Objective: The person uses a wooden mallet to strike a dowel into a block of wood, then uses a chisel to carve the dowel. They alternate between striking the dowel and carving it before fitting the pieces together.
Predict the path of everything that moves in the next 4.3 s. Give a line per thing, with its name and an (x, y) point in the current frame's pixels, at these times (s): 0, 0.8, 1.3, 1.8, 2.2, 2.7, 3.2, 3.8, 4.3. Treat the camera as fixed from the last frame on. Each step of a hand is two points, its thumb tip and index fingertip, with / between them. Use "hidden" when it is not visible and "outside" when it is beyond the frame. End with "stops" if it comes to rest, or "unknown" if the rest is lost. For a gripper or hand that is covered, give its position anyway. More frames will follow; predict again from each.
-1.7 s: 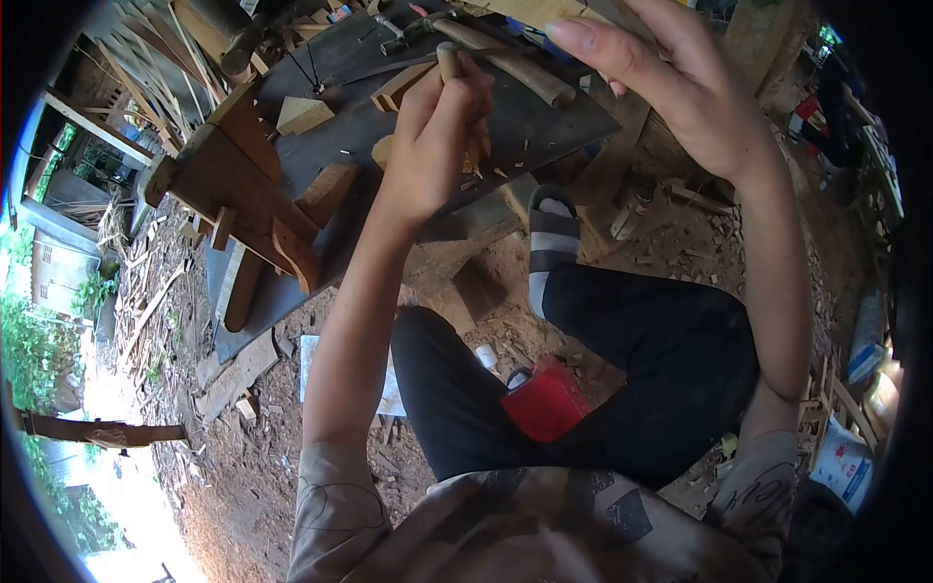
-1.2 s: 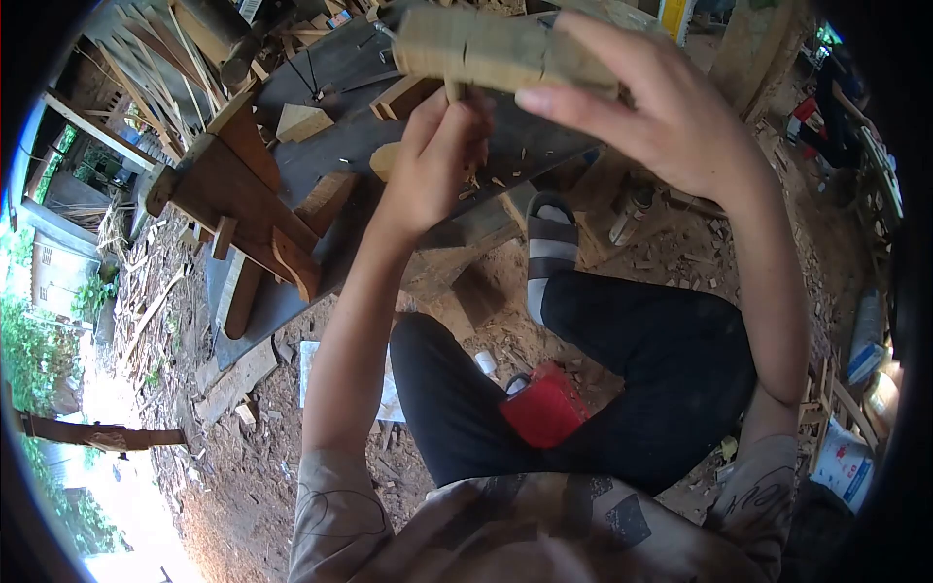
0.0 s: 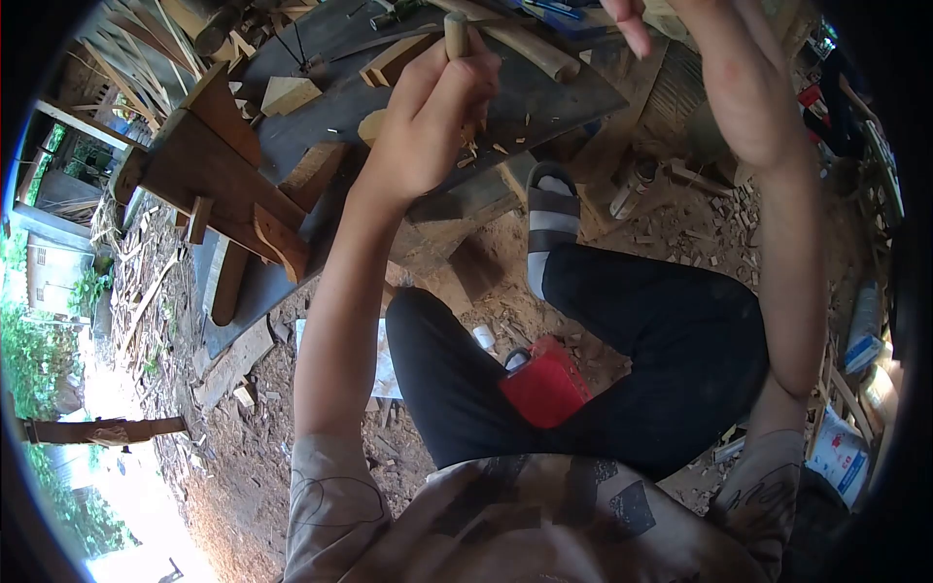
wooden-handled chisel: (458, 41) (428, 49) (440, 65) (419, 38) (404, 32) (428, 41) (431, 48) (417, 39) (421, 41)
pale rectangular wooden mallet block: (663, 15) hidden hidden hidden hidden hidden (484, 16) (508, 17) hidden
small yellowish carved wood piece: (376, 128) (376, 128) (376, 128) (431, 125) (425, 125) (357, 129) stops
left hand: (479, 56)/(481, 84) (459, 60)/(460, 85) (464, 74)/(465, 96) (454, 51)/(453, 75) (432, 38)/(431, 65) (457, 57)/(457, 71) (456, 59)/(458, 76) (449, 52)/(442, 73) (449, 46)/(440, 74)

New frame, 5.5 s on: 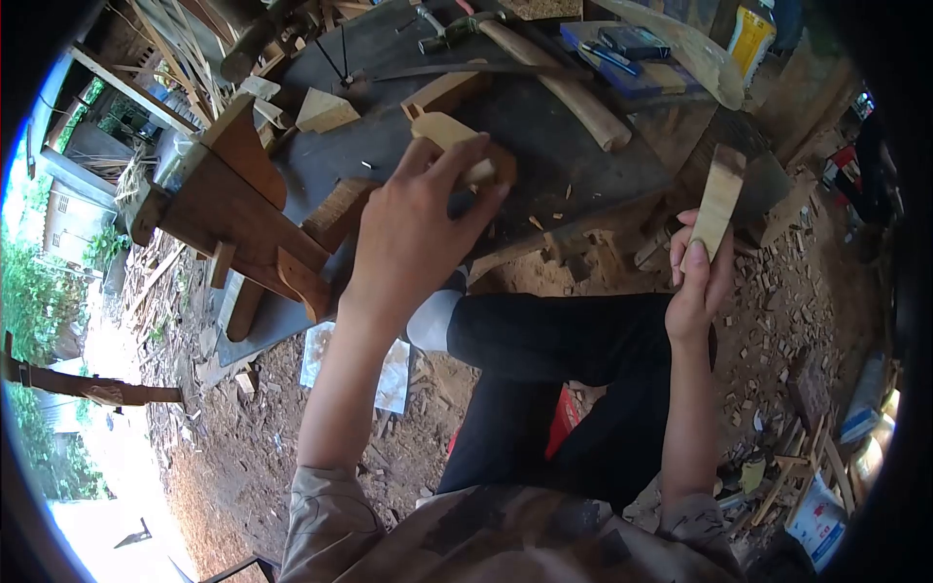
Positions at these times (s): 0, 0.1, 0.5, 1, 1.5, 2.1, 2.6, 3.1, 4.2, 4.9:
wooden-handled chisel: (478, 173) (489, 178) (486, 188) (479, 201) (477, 207) (464, 207) (488, 192) (518, 189) (484, 199) (491, 181)
pale rectangular wooden mallet block: (717, 207) (704, 209) (682, 222) (708, 241) (571, 138) (584, 148) (568, 135) stops
small yellowish carved wood piece: (458, 141) (475, 141) (491, 144) (494, 148) (497, 155) (518, 143) stops
left hand: (496, 189)/(482, 141) (506, 196)/(500, 143) (497, 204)/(507, 150) (490, 211)/(497, 163) (487, 213)/(455, 176) (473, 202)/(468, 169) (485, 196)/(484, 179) (504, 192)/(494, 172) (482, 206)/(468, 183) (475, 206)/(445, 164)
right hand: (698, 242)/(686, 214) (693, 239)/(682, 215) (665, 250)/(677, 226) (686, 276)/(690, 239) (562, 202)/(579, 170) (571, 197)/(586, 160) (562, 196)/(570, 164) (570, 182)/(568, 165) (558, 181)/(566, 172) (569, 178)/(560, 119)

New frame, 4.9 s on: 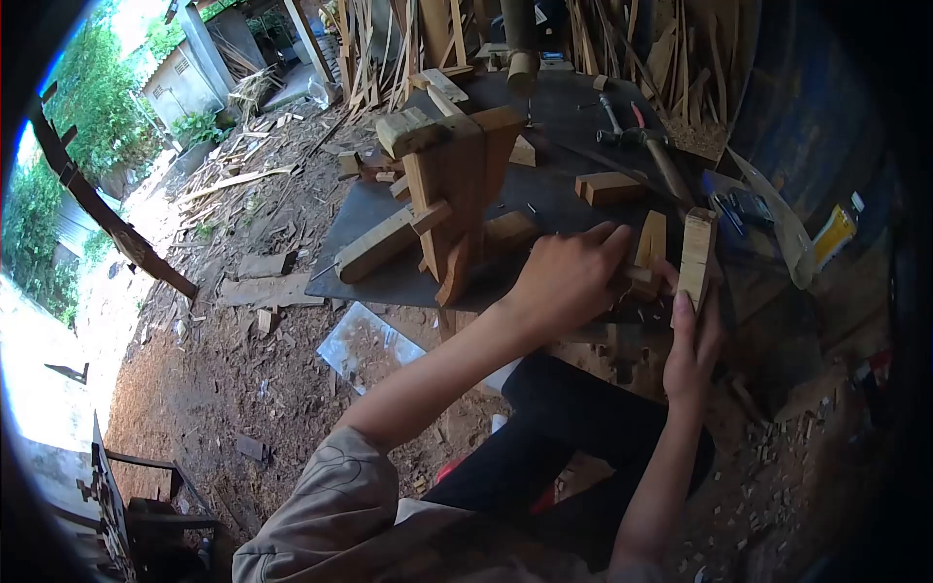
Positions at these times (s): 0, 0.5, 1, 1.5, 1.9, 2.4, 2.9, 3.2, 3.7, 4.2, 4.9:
wooden-handled chisel: (636, 274) (626, 272) (601, 259) (602, 243) (612, 259) (583, 258) (579, 257) (580, 259) (585, 259) (606, 202) (647, 215)
left hand: (616, 285)/(613, 247) (618, 273)/(625, 249) (630, 260)/(630, 161) (613, 248)/(628, 161) (620, 252)/(665, 211) (619, 236)/(660, 196) (611, 238)/(653, 183) (610, 240)/(652, 181) (612, 240)/(658, 190) (663, 198)/(656, 138) (693, 247)/(666, 239)
right hand: (686, 295)/(692, 254) (681, 295)/(681, 277) (675, 296)/(680, 285) stops

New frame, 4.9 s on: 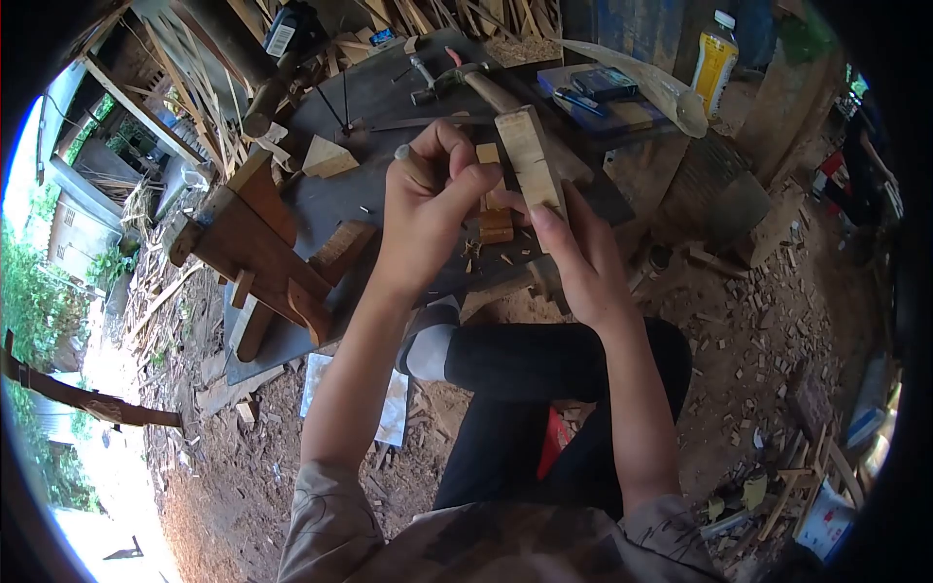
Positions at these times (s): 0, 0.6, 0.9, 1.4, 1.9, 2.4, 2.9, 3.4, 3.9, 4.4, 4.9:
wooden-handled chisel: (417, 168) (403, 151) (398, 162) (376, 186) (397, 148) (423, 139) (418, 149) (432, 151) stops
pale rectangular wooden mallet block: (531, 163) (529, 165) (531, 167) (519, 176) (519, 174) (521, 172) (533, 162) (441, 129) outside outside (452, 118)
small yellowish carved wood piece: (493, 195) (493, 195) (493, 195) (469, 199) (478, 219) stops
left hand: (496, 166)/(453, 178) (442, 119)/(443, 162) (441, 133)/(439, 170) (414, 159)/(413, 191) (436, 129)/(433, 159) (448, 132)/(451, 145) (453, 144)/(446, 177) (456, 149)/(463, 179) (459, 152)/(456, 184) (455, 148)/(447, 182) (461, 153)/(460, 182)
right hand: (540, 207)/(525, 194) (536, 208)/(524, 201) (536, 211)/(529, 199) (522, 221)/(528, 213) (520, 217)/(526, 204) (520, 218)/(530, 196) (524, 209)/(520, 182) (457, 123)/(506, 96) (493, 10)/(518, 40) outside (463, 134)/(530, 104)

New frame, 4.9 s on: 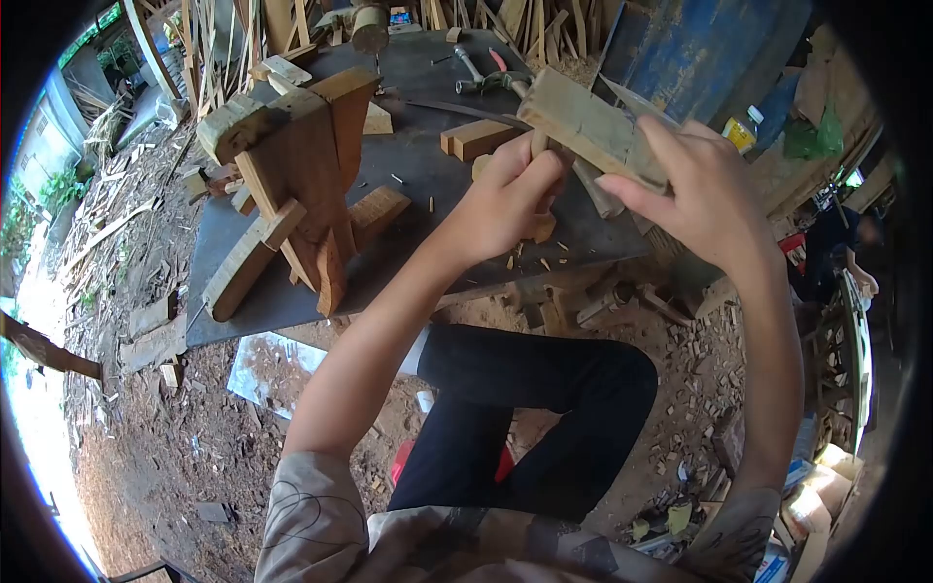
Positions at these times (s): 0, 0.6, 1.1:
pale rectangular wooden mallet block: (598, 131) (814, 78) (820, 86)
right hand: (631, 154)/(650, 146) (791, 105)/(754, 87) (822, 113)/(747, 105)

